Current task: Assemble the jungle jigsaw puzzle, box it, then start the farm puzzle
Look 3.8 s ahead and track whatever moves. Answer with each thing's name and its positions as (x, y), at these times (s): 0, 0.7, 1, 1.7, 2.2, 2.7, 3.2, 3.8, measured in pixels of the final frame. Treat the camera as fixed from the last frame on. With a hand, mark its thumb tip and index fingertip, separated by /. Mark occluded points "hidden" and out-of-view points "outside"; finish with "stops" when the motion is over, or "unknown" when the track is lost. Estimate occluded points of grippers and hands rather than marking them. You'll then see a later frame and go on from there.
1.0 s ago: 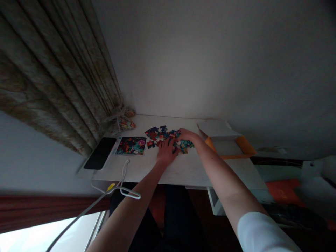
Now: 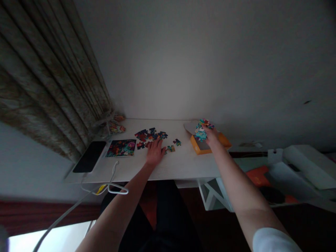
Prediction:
joined teal and pink jigsaw section: (203, 130) (204, 144) stops
bunch of jungle jigsaw pieces: (151, 137) (151, 137) (151, 137) (155, 140) (156, 142) (159, 142) (162, 140) (160, 143)
left hand: (164, 147)/(163, 141) (163, 147)/(162, 142) (163, 147)/(162, 142) (153, 141)/(151, 136) (152, 133)/(145, 130) (156, 133)/(151, 135) (157, 133)/(157, 136) (172, 151)/(175, 150)
right hand: (202, 123)/(203, 124) (199, 143)/(200, 142) unknown

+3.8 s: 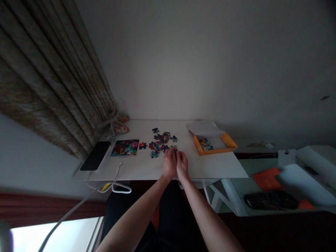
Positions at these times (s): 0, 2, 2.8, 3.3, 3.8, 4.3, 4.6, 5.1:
left hand: (174, 151)/(177, 150) (151, 155)/(154, 151) (153, 153)/(157, 149) (193, 146)/(193, 144) (196, 145)/(195, 149) (160, 147)/(161, 140) (145, 148)/(147, 142) (147, 145)/(149, 140)
right hand: (178, 151)/(174, 154) (212, 141)/(211, 134) (210, 137)/(209, 133) (203, 135)/(202, 132) (198, 142)/(194, 142) (207, 138)/(208, 138) (203, 138)/(201, 136) (163, 148)/(169, 138)

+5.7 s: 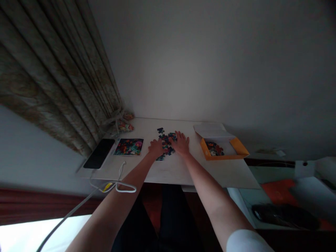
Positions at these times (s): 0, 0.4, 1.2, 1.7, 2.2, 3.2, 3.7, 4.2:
bunch of jungle jigsaw pieces: (166, 144) (166, 146) (166, 146) (170, 147) (168, 144) (168, 147) (168, 148) (170, 151)
left hand: (166, 151)/(161, 141) (164, 151)/(160, 150) (158, 139)/(154, 138) (173, 147)/(174, 142) (167, 151)/(169, 145) (162, 163)/(165, 154) (161, 163)/(163, 154) (164, 159)/(167, 151)
right hand: (170, 138)/(175, 132) (167, 140)/(172, 131) (170, 137)/(171, 134) (174, 146)/(175, 144) (215, 134)/(218, 135) (175, 150)/(178, 140) (176, 152)/(178, 145) unknown

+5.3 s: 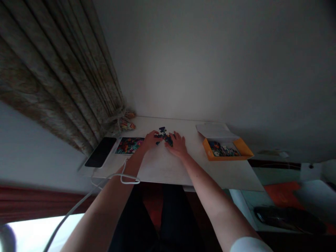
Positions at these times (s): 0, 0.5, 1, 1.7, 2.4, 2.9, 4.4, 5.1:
bunch of jungle jigsaw pieces: (164, 138) (168, 134) (168, 134) (168, 137) (163, 144) (169, 149) (179, 156) (236, 141)
left hand: (161, 140)/(159, 135) (165, 130)/(163, 126) (166, 133)/(163, 129) (166, 141)/(166, 137) (160, 144)/(159, 143) (167, 150)/(164, 146) (172, 147)/(175, 146) (167, 152)/(168, 148)
right hand: (165, 143)/(168, 135) (167, 143)/(168, 139) (165, 142)/(168, 137) (164, 142)/(171, 140) (165, 143)/(171, 142) (174, 136)/(178, 142) (180, 144)/(179, 148) (223, 130)/(224, 136)

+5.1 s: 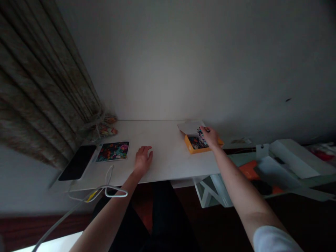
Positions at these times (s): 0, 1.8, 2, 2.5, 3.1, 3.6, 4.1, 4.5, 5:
orange cardboard puzzle box: (203, 141) (202, 141) (202, 141) (203, 142) (200, 145) (198, 140) (197, 123) stops
bunch of jungle jigsaw pieces: (203, 132) (213, 141) (213, 141) (213, 141) hidden hidden hidden hidden hidden
left hand: (152, 152)/(153, 149) (189, 133)/(184, 129) (190, 133)/(181, 128) (187, 147)/(187, 136) (167, 157)/(172, 152) (151, 155)/(153, 152) (152, 155)/(153, 152) (152, 155)/(153, 153) (144, 149)/(146, 145)
right hand: (199, 126)/(200, 132) (214, 144)/(217, 141) (215, 144)/(218, 142) (232, 146)/(223, 144) (197, 160)/(195, 147) (185, 150)/(188, 142) (183, 127)/(188, 124) (182, 125)/(187, 123) (172, 127)/(178, 135)

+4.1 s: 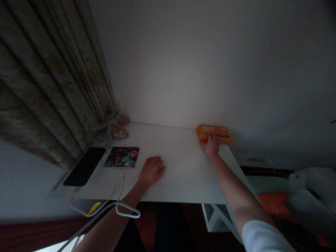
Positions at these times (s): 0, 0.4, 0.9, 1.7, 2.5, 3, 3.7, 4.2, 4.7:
clear plastic bag of puzzle pieces: (117, 132) (117, 132) (117, 132) (117, 131) (167, 144) (182, 148) (183, 145) stops
clear plastic bag of orange puzzle pieces: (122, 121) (122, 121) (122, 121) (122, 121) (122, 121) (122, 121) (122, 127) (118, 128) (122, 126)
left hand: (163, 167)/(164, 163) (162, 167)/(164, 164) (155, 159)/(158, 154) (105, 127)/(108, 129) (165, 124)/(166, 126) (176, 144)/(182, 148) (134, 138)/(125, 122) (117, 123)/(113, 127) (123, 109)/(123, 112)
right hand: (199, 138)/(204, 135) (199, 136)/(205, 134) (189, 138)/(194, 147) (185, 139)/(190, 147) (180, 141)/(170, 150) (186, 138)/(178, 140) (192, 135)/(183, 137) stops

